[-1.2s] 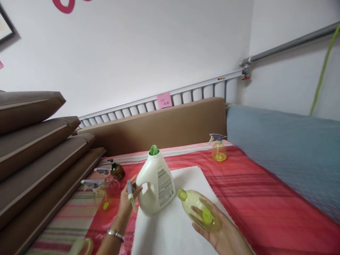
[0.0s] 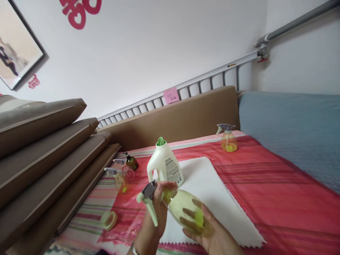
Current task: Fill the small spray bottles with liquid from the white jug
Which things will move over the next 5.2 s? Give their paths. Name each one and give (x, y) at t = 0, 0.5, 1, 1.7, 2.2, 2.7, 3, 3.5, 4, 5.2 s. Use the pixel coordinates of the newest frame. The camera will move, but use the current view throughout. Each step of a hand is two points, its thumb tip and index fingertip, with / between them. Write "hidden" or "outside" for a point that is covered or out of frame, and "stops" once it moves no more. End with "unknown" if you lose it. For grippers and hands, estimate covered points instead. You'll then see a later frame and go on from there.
tall yellow spray bottle: (187, 210) (193, 206) (187, 210) (185, 211) (183, 213) (185, 212) (187, 212) (186, 217) (186, 221) (186, 220)
grey and green spray head: (149, 196) (122, 182) (119, 184) (146, 188) (144, 188) (142, 189) (138, 186) (149, 192) (151, 193) (148, 192)
left hand: (158, 182)/(167, 181) (132, 168)/(144, 168) (129, 170)/(142, 170) (156, 176)/(168, 179) (154, 174)/(166, 182) (152, 175)/(166, 180) (148, 173)/(162, 177) (158, 180)/(173, 184) (164, 186)/(176, 195) (160, 184)/(174, 191)
right hand: (202, 202)/(194, 197) (206, 200)/(199, 194) (200, 203)/(194, 197) (201, 204)/(192, 200) (200, 206)/(190, 204) (202, 210)/(198, 202) (202, 213)/(201, 201) (199, 207)/(187, 207) (199, 208)/(187, 210) (198, 210)/(190, 211)

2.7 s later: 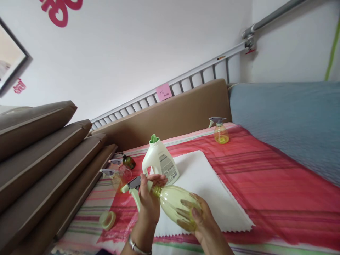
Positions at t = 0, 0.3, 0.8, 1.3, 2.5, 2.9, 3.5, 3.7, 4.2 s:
tall yellow spray bottle: (178, 205) (179, 206) (179, 210) (179, 214) (177, 213) (177, 223) (174, 222) (168, 213) (173, 220)
grey and green spray head: (133, 187) (129, 185) (140, 189) (143, 190) (140, 190) (142, 190) (136, 187) (134, 186) (137, 184)
left hand: (143, 173)/(158, 177) (140, 171)/(154, 174) (149, 177)/(165, 180) (155, 182)/(168, 190) (151, 181)/(165, 186) (154, 184)/(167, 192) unknown
right hand: (192, 202)/(191, 195) (193, 205)/(193, 194) (191, 199)/(180, 200) (190, 201)/(180, 204) (189, 202)/(183, 204) (187, 203)/(170, 231) (188, 206)/(167, 217) (180, 225)/(173, 202) (186, 205)/(166, 227)

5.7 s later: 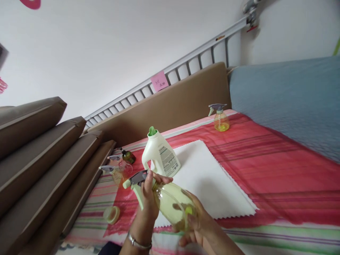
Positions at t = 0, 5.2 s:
tall yellow spray bottle: (175, 207) (116, 195)
grey and green spray head: (137, 181) (106, 184)

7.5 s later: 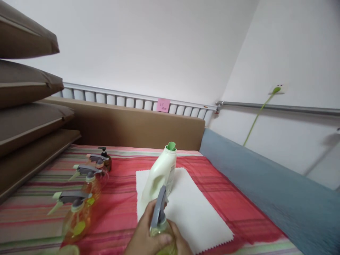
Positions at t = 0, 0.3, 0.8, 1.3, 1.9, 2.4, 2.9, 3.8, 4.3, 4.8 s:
white detergent jug: (160, 177) (160, 177) (160, 177) (160, 177) (160, 177) (162, 175) (161, 183) hidden hidden (172, 198)
round yellow spray bottle: hidden (162, 248) (161, 237) (159, 233) (169, 238) (199, 237) (231, 236) (215, 165) (213, 161) (212, 158)
grey and green spray head: (159, 209) (150, 210) (151, 204) (146, 199) (108, 197) (146, 177) (142, 181) hidden hidden (142, 208)
left hand: (167, 232)/(164, 209) (165, 226)/(161, 213) (158, 214)/(158, 199) (159, 213)/(158, 205) (125, 190)/(127, 191) (157, 179)/(151, 170) (157, 184)/(150, 171) unknown

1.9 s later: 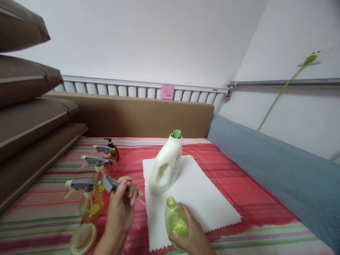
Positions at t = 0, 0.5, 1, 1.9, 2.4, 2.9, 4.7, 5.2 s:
white detergent jug: (166, 164) (175, 162) (178, 170) hidden hidden (182, 186) (174, 162) (169, 161)
round yellow spray bottle: (176, 220) (217, 221) (268, 223) (238, 149) (237, 146) (234, 142) hidden (204, 199)
grey and green spray head: (113, 186) (156, 164) (156, 169) hidden hidden (151, 197) (150, 161) (151, 161)
left hand: (130, 179)/(132, 180) (162, 167)/(157, 159) (163, 172)/(155, 160) unknown

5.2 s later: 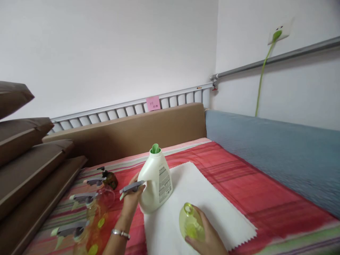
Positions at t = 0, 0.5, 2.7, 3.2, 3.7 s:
round yellow spray bottle: (191, 222) (183, 216) (186, 223) stops
grey and green spray head: (132, 188) (136, 221) (149, 233) stops
left hand: (144, 184)/(141, 174) (150, 222)/(146, 225) outside outside unknown
right hand: (193, 235)/(192, 208) (182, 220)/(188, 200) unknown

